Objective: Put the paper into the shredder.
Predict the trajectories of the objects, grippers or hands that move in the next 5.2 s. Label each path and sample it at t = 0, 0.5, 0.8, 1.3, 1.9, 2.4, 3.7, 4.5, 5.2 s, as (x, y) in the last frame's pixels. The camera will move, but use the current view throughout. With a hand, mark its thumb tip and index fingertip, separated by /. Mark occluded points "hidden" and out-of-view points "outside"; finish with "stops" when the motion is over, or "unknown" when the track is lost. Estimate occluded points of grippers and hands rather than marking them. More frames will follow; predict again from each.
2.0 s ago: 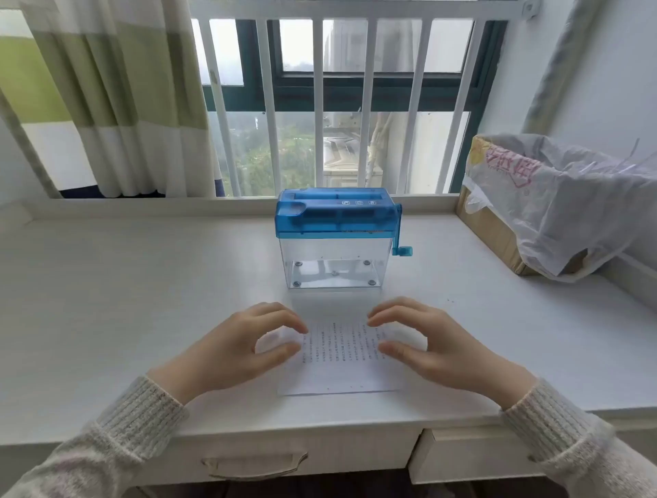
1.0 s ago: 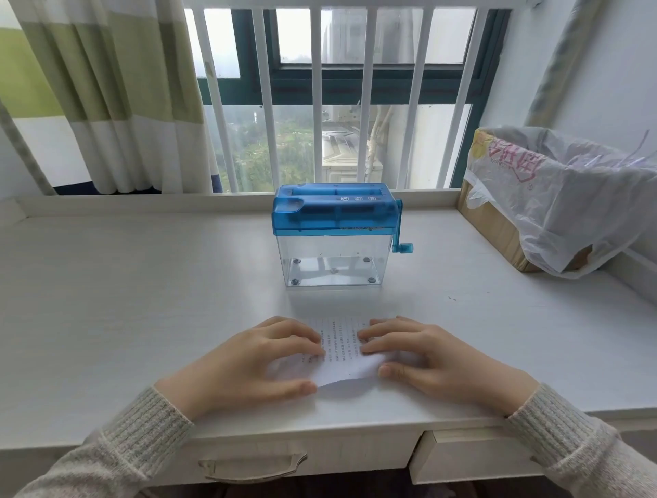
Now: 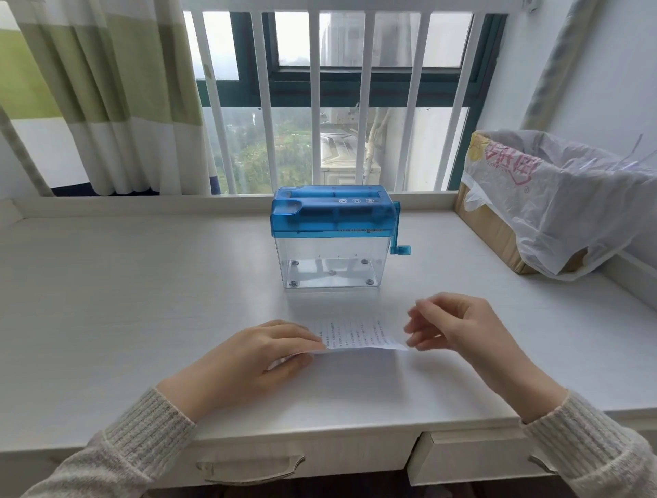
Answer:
white printed paper sheet: (347, 336) (347, 335) (344, 337) (347, 313) (342, 294) (336, 295) (340, 266) (339, 265) (352, 263)
left hand: (309, 353)/(327, 350) (308, 354)/(330, 346) (307, 362)/(328, 337) (292, 310)/(292, 282) (297, 292)/(305, 285) (297, 295)/(304, 290) (298, 251)/(308, 254) (308, 260)/(312, 266) (290, 197)/(287, 177)
right hand: (416, 303)/(409, 320) (387, 333)/(373, 342) (384, 338)/(374, 342) (393, 313)/(386, 315) (390, 296)/(385, 297) (389, 291)/(384, 291) (369, 260)/(365, 268) (367, 264)/(361, 266) (378, 262)/(372, 266)

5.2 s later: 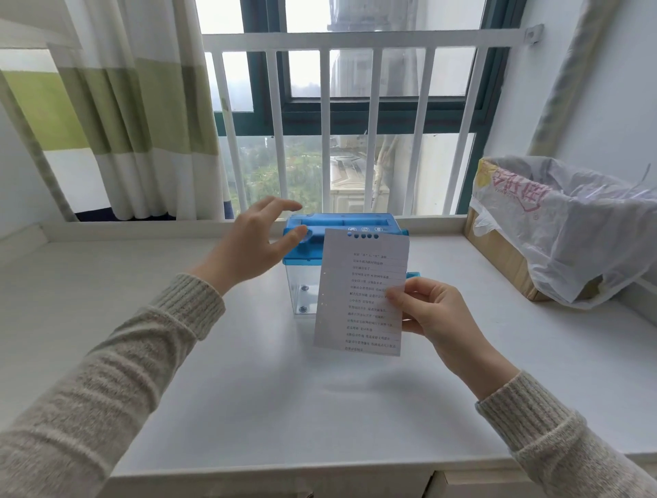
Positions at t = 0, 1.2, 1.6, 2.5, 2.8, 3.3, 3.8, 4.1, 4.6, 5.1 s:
white printed paper sheet: (361, 292) (370, 291) (367, 261) (355, 164) (352, 164) (345, 174) (343, 180) stops
left hand: (301, 227)/(298, 206) (335, 254)/(325, 219) (333, 255)/(326, 218) (337, 253)/(326, 219) (336, 254)/(325, 222) (336, 253)/(330, 220) (337, 253)/(331, 219) (336, 253)/(327, 221) (335, 253)/(329, 219) (332, 221)/(335, 210)
right hand: (387, 290)/(382, 294) (396, 289)/(389, 293) (393, 259)/(388, 264) (378, 163)/(381, 170) (374, 163)/(378, 170) (369, 168)/(372, 175) (366, 177)/(369, 183) (368, 179)/(368, 185) (364, 185)/(362, 189) (364, 186)/(363, 187)

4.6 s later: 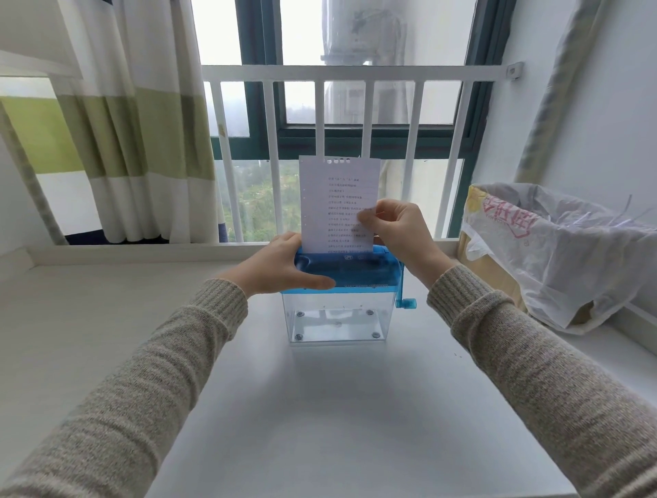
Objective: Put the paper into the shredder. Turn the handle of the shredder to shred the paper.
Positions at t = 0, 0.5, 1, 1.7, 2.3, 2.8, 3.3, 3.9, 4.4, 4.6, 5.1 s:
left hand: (331, 280)/(325, 245) (329, 249)/(331, 236) (315, 234)/(322, 238) (315, 237)/(322, 242) (315, 236)/(322, 242) (315, 236)/(323, 239) (315, 236)/(323, 240) (319, 238)/(325, 236) (337, 272)/(331, 242) stops
right hand: (359, 213)/(358, 216) (360, 214)/(359, 215) (360, 214)/(359, 216) (407, 223)/(403, 234) (405, 262)/(396, 277) (401, 262)/(394, 277) (400, 260)/(392, 281) (398, 254)/(395, 285) (397, 254)/(395, 283) (401, 265)/(402, 278) (417, 308)/(413, 281)

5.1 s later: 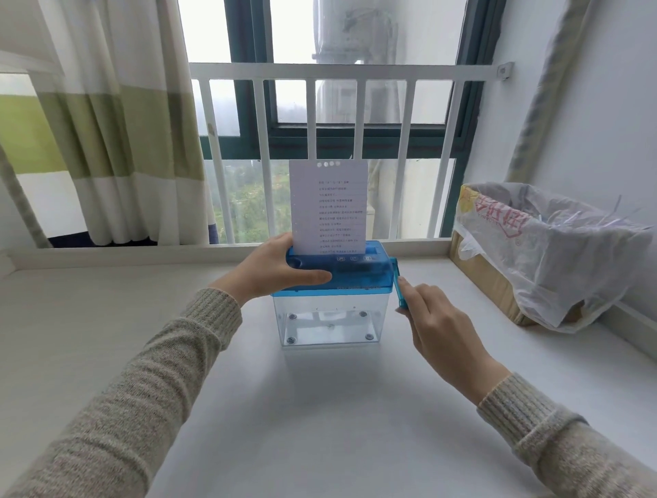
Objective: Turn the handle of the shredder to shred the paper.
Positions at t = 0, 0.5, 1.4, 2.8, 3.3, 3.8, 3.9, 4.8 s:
blue shredder crank handle: (400, 294) (402, 285) (402, 265) (398, 245) (397, 238) stops
right hand: (411, 309)/(406, 282) (416, 298)/(406, 275) (409, 267)/(402, 261) (399, 228)/(401, 246) (394, 221)/(396, 241) (388, 216)/(391, 237) (387, 215)/(387, 235) (403, 219)/(394, 214)

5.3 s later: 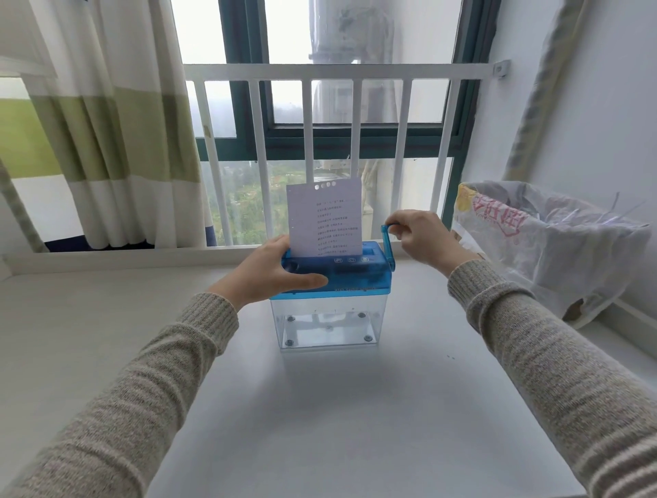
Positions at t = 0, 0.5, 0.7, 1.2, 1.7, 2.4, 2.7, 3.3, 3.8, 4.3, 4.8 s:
blue shredder crank handle: (387, 241) (387, 243) (387, 251) (388, 254) (391, 265) (392, 276) (391, 288) (393, 289) (398, 295) (397, 295) (401, 284)
right hand: (396, 226)/(386, 227) (395, 229)/(383, 229) (391, 238)/(382, 243) (390, 242)/(383, 250) (394, 266)/(387, 276) (396, 284)/(390, 296) (399, 297)/(394, 309) (393, 307)/(396, 318) (395, 315)/(402, 315) (406, 316)/(400, 287) (414, 298)/(404, 277)

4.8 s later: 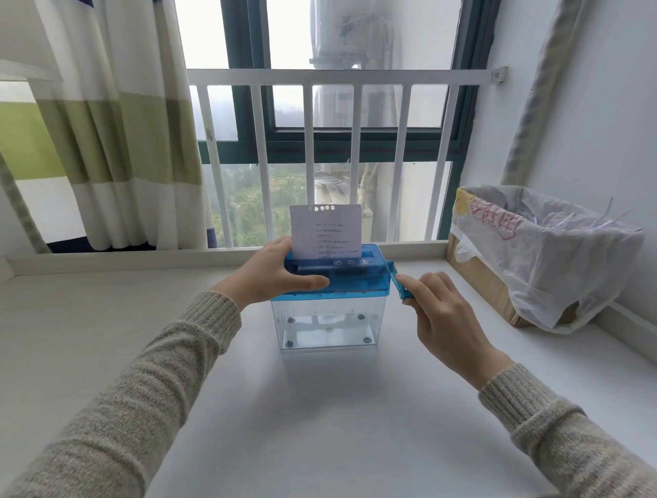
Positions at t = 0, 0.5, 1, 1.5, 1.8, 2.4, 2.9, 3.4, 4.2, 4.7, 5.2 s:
blue shredder crank handle: (399, 286) (400, 271) (400, 267) (399, 262) (396, 252) (393, 244) (390, 243) (387, 249) (392, 267) (392, 274) (391, 282)
right hand: (412, 300)/(402, 280) (413, 273)/(401, 267) (409, 269)/(402, 266) (411, 257)/(404, 258) (410, 241)/(403, 245) (400, 222)/(396, 236) (391, 214)/(388, 231) (382, 223)/(378, 244) (386, 267)/(377, 274) (390, 280)/(385, 297) (392, 292)/(393, 310)

